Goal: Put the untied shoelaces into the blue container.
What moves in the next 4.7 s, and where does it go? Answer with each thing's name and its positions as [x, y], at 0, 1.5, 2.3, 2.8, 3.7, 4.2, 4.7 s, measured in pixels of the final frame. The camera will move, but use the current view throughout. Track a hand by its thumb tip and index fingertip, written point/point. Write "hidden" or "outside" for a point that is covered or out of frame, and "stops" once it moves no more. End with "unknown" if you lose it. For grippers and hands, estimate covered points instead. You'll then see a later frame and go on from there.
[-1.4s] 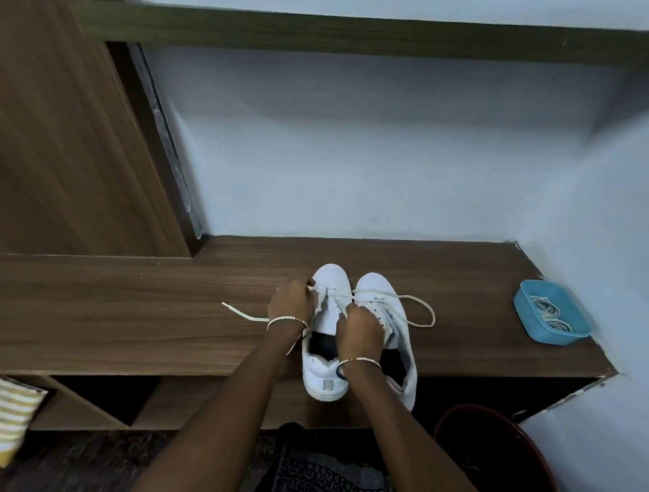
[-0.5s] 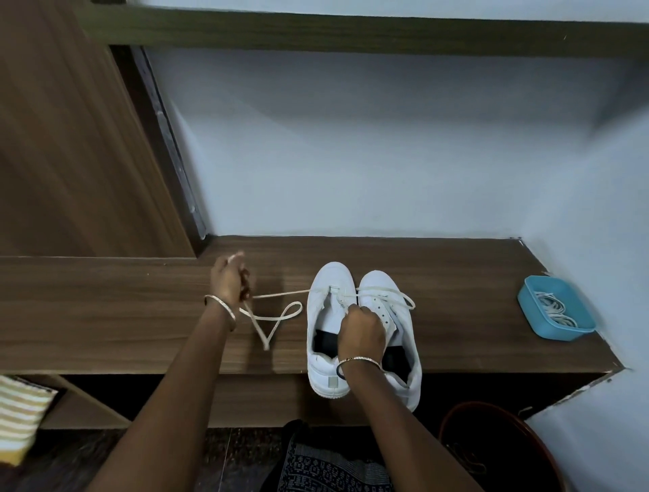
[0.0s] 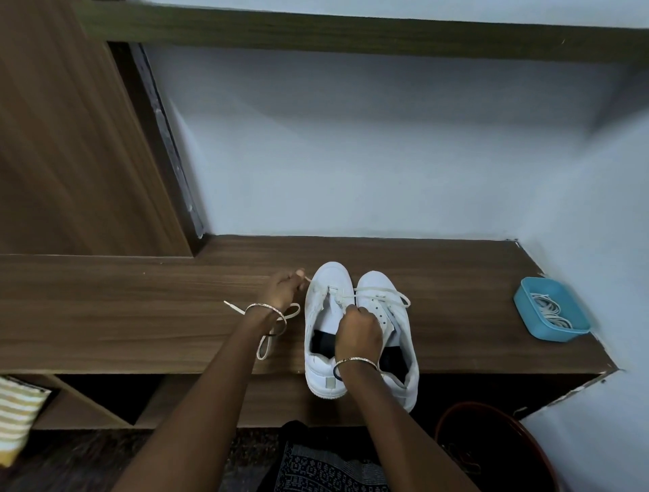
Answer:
off-white shoelace: [286, 312] [282, 309] [273, 286] [283, 298] [376, 245] [483, 356] [525, 399]
left hand: [300, 270]/[299, 289] [271, 252]/[275, 267] [247, 241]/[239, 262] [265, 243]/[258, 267] [380, 290]/[363, 324] [560, 350]/[549, 379] [559, 413]/[553, 425]
right hand: [349, 343]/[344, 334] [348, 344]/[344, 334] [351, 343]/[345, 334] [286, 332]/[295, 278] [418, 237]/[408, 265] [543, 353]/[521, 365] [602, 403]/[592, 418]

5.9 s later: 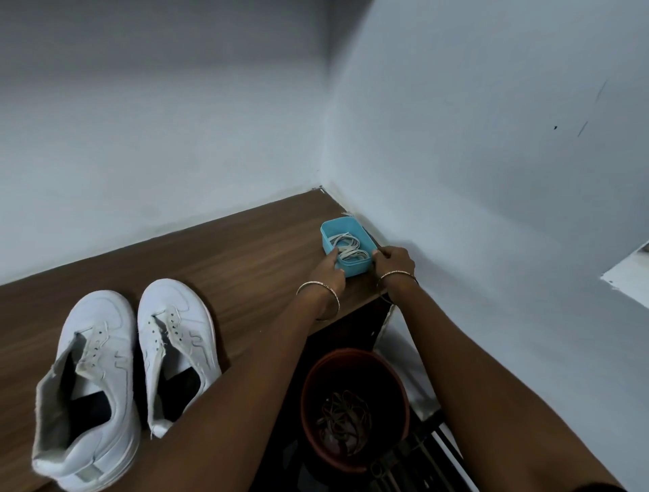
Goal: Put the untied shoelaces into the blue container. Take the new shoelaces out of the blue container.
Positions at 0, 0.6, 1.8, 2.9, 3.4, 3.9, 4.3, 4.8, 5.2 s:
white shoelace: [349, 248] [294, 273] [261, 306] [175, 325] [185, 346] [179, 303] [118, 342] [86, 356] [57, 379]
blue plastic container: [349, 246] [293, 273] [258, 309] [201, 355] stops
left hand: [338, 275]/[338, 253] [288, 303]/[283, 276] [204, 320]/[219, 312] [115, 386]/[124, 399] outside [33, 400]/[27, 361] outside outside [12, 401]/outside
right hand: [375, 250]/[374, 251] [324, 278]/[319, 279] [284, 308]/[286, 292] [158, 350]/[144, 344] [193, 364]/[186, 338] [179, 293]/[169, 291] [127, 332]/[125, 307] [9, 392]/[23, 386] outside/[10, 391]

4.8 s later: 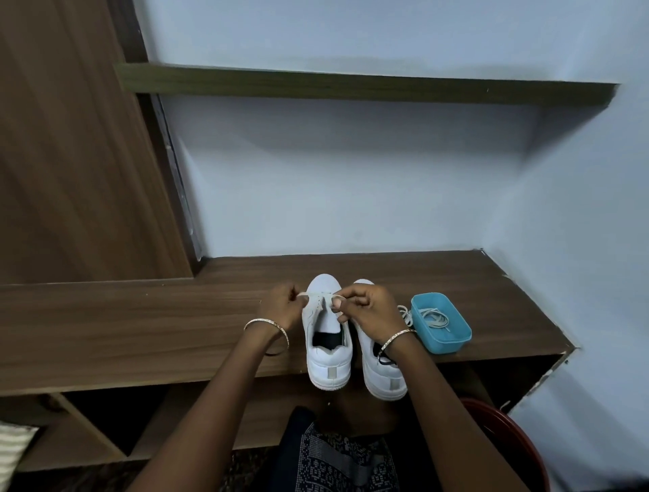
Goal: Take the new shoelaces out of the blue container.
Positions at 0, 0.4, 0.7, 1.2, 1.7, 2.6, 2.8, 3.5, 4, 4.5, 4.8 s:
white shoelace: [350, 302] [346, 306] [341, 310] [338, 278] [314, 342] [315, 297] [316, 300] [339, 304] [336, 311] [346, 303] [344, 307]
left hand: [308, 300]/[305, 303] [347, 303]/[340, 295] [334, 288]/[334, 297] [286, 267]/[281, 284] [288, 258]/[296, 274] [305, 250]/[318, 254] [293, 249]/[306, 252] [279, 298]/[284, 307] [298, 298]/[290, 313] [344, 293]/[343, 283] [336, 283]/[332, 300]
right hand: [335, 301]/[335, 302] [342, 290]/[343, 299] [339, 292]/[340, 298] [380, 271]/[387, 273] [377, 289]/[382, 281] [300, 315]/[299, 311] [316, 307]/[309, 310] [394, 275]/[388, 269] [386, 271]/[382, 263] [352, 274]/[344, 275] [337, 277]/[333, 275]

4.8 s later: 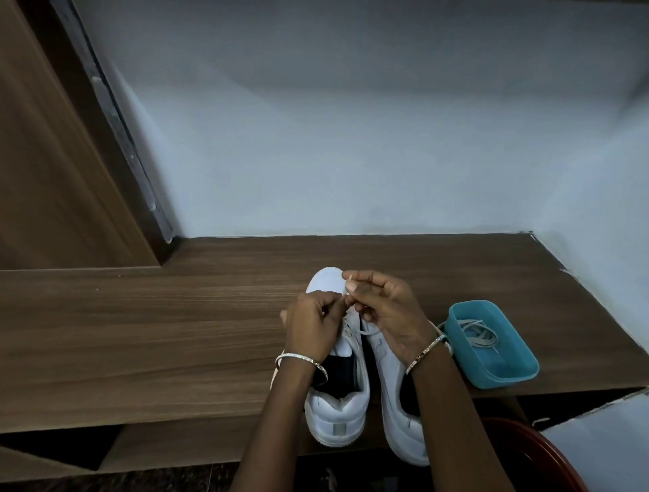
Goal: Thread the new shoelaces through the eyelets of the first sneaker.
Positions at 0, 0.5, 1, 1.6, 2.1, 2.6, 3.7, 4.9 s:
white shoelace: [357, 320] [353, 322] [341, 333] [325, 335] [320, 332] [320, 331] [314, 303] [293, 300]
left hand: [348, 292]/[341, 313] [306, 292]/[310, 306] [327, 304]/[318, 309] [314, 308]/[318, 312] [310, 298]/[315, 305] [296, 295]/[300, 300] [261, 263]/[266, 271] [210, 268]/[221, 277]
right hand: [350, 284]/[344, 279] [371, 260]/[360, 263] [334, 298]/[336, 298] [334, 305]/[336, 293] [328, 303]/[334, 298] [328, 306]/[331, 298] [349, 288]/[351, 285] [355, 277]/[354, 271]

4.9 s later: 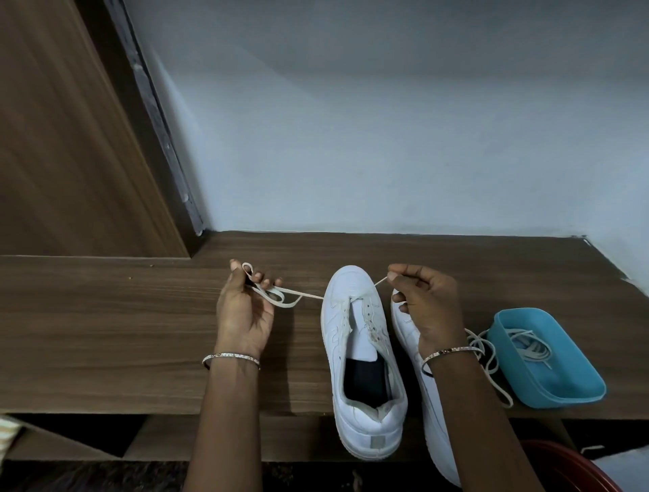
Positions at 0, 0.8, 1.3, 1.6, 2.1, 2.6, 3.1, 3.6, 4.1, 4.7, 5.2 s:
white shoelace: [324, 297] [371, 280] [388, 286] [399, 273] [359, 268] [279, 305] [343, 269] [273, 301] stops
left hand: [240, 260]/[251, 269] [336, 279]/[348, 281] [360, 265]/[358, 257] [388, 273]/[397, 278] [258, 264]/[265, 268] [376, 276]/[382, 266] [287, 259]/[290, 269] [381, 283]/[384, 276] [355, 287]/[356, 290] [353, 295]/[355, 301] [358, 295]/[356, 305]
right hand: [393, 276]/[391, 270] [390, 281]/[389, 274] [439, 270]/[438, 263] [416, 274]/[414, 267] [453, 276]/[453, 266] [386, 280]/[390, 276] [423, 279]/[425, 272] [382, 284]/[388, 278] [351, 317]/[371, 296] [383, 306]/[374, 307] [383, 306]/[374, 304]

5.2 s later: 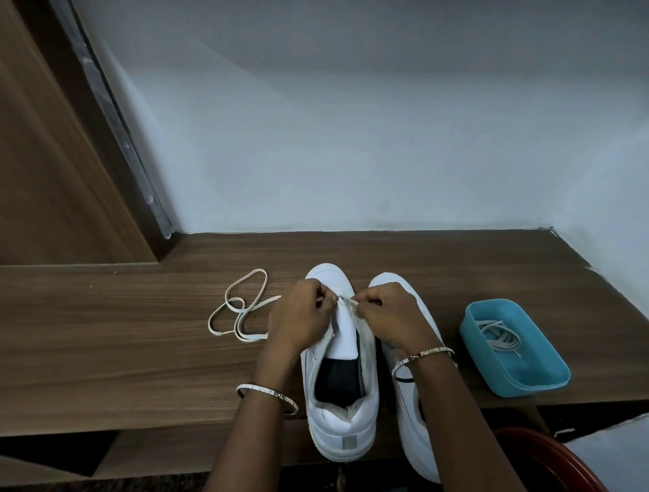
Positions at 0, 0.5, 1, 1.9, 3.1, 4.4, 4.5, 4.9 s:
white shoelace: [242, 306] [242, 306] [242, 306] [316, 303] [322, 301] [321, 295] [322, 296] [330, 297]
left hand: [331, 294]/[330, 304] [332, 294]/[330, 306] [336, 299]/[336, 305] [271, 305]/[290, 280] [298, 301]/[293, 294] [259, 269]/[263, 276] [252, 271]/[253, 279] [315, 299]/[315, 277]
right hand: [355, 303]/[347, 302] [359, 306]/[346, 302] [353, 299]/[347, 298] [382, 271]/[379, 270] [357, 298]/[360, 297] [430, 282]/[426, 281] [426, 281]/[424, 279] [356, 296]/[351, 296]

